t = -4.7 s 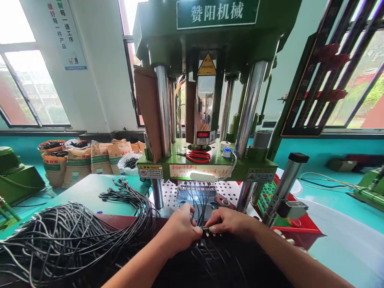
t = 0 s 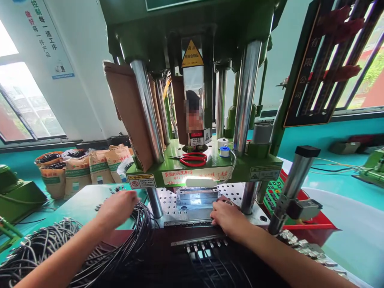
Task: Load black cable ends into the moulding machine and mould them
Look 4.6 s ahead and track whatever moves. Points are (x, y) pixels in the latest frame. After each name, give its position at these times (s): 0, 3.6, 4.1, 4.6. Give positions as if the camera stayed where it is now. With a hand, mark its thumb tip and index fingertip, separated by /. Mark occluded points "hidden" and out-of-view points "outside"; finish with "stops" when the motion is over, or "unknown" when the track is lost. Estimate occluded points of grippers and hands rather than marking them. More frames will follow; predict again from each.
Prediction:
bunch of black cables with metal plugs: (209, 261) (209, 217) stops
left hand: (142, 201)/(138, 209) (206, 199)/(204, 193) (209, 199)/(206, 195) (205, 202)/(203, 200)
right hand: (210, 221)/(215, 222) (211, 192)/(213, 192) unknown

